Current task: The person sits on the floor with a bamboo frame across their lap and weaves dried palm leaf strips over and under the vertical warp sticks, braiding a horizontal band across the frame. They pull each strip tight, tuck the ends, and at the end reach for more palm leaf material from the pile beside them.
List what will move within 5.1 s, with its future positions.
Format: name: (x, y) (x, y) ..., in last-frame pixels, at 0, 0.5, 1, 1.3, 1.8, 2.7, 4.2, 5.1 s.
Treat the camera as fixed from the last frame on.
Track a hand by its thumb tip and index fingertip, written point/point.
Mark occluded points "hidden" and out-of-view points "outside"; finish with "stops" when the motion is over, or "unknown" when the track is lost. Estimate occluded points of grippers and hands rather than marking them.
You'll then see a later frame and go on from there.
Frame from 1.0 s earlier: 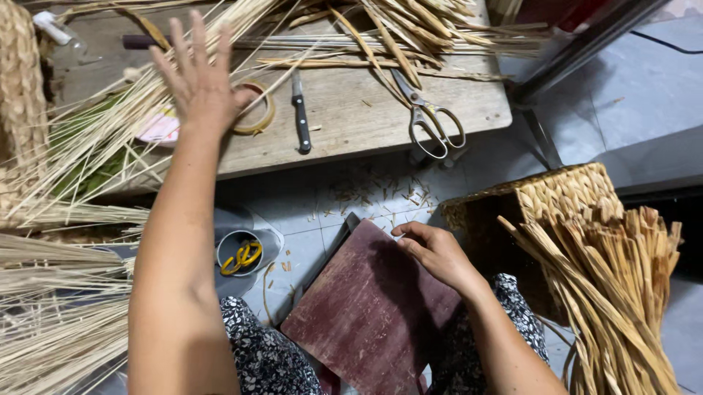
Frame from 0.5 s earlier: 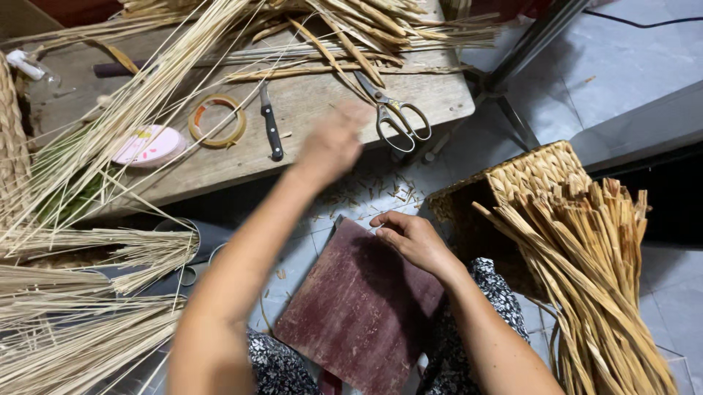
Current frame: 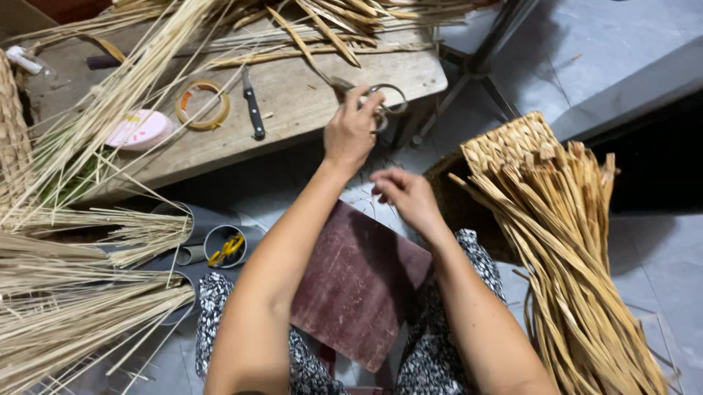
metal scissors: (365, 101) (355, 244) (419, 335) outside (616, 283) (594, 311) (337, 283) (327, 288)
bundle of dried palm leaf strips: (560, 263) (560, 263) (560, 263) (560, 263) (552, 283) (547, 294) (394, 261) (381, 254)
left hand: (370, 118)/(381, 99) (365, 266)/(370, 251) (412, 353)/(437, 352) outside/(527, 381) (549, 290)/(526, 276) (545, 302)/(560, 291) (359, 310)/(349, 294) (347, 290)/(348, 269)
right hand: (379, 181)/(373, 177) (362, 223)/(340, 212) (405, 324)/(388, 302) (633, 385)/(599, 344) (585, 284)/(597, 260) (565, 317)/(587, 282) (351, 312)/(330, 262) (347, 283)/(311, 268)

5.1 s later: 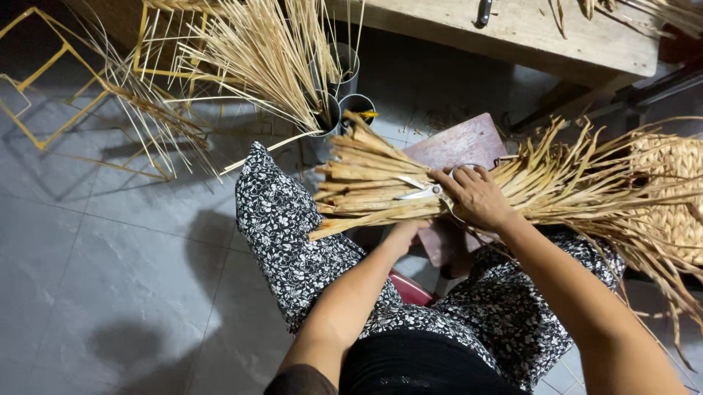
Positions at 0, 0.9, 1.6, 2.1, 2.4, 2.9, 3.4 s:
metal scissors: (437, 190) (424, 168) (432, 177) (428, 180) stops
bundle of dried palm leaf strips: (483, 195) (461, 177) (462, 177) (462, 181) stops
yellow frame with woven band and warp sticks: (179, 39) (179, 39) (179, 39) (185, 34) (187, 37) (178, 48) (137, 46)
left hand: (437, 208)/(440, 196) (354, 192)/(361, 189) (218, 57)/(223, 62) (199, 57)/(191, 46) (199, 68)/(192, 57) (193, 73)/(184, 66) (139, 67)/(129, 59)
right hand: (449, 199)/(433, 167) (420, 197)/(425, 154) (422, 200)/(433, 162) (419, 203)/(428, 166) stops

